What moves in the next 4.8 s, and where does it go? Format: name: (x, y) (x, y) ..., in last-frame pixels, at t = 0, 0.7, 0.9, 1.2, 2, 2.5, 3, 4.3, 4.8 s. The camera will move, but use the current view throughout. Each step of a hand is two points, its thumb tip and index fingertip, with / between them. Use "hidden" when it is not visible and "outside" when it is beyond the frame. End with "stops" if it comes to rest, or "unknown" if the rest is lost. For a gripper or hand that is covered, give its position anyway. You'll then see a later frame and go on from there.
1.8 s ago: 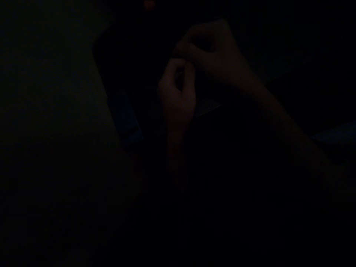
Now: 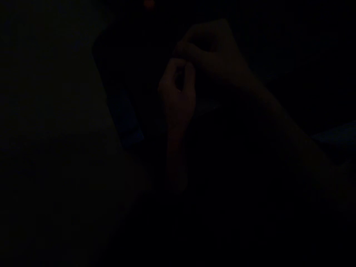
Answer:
left hand: (195, 54)/(193, 74) (193, 57)/(193, 74) (196, 53)/(193, 75) (196, 54)/(194, 74) (195, 57)/(193, 74) (192, 61)/(194, 73) (190, 61)/(194, 73) (196, 53)/(194, 73) (190, 64)/(193, 71)

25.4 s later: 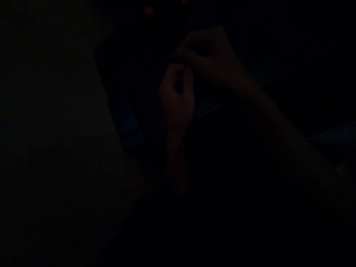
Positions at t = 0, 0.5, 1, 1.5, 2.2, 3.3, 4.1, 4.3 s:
left hand: (196, 56)/(192, 78) (198, 57)/(193, 77) (192, 64)/(193, 79) (194, 62)/(193, 78) (191, 64)/(192, 78) (197, 57)/(192, 79) stops

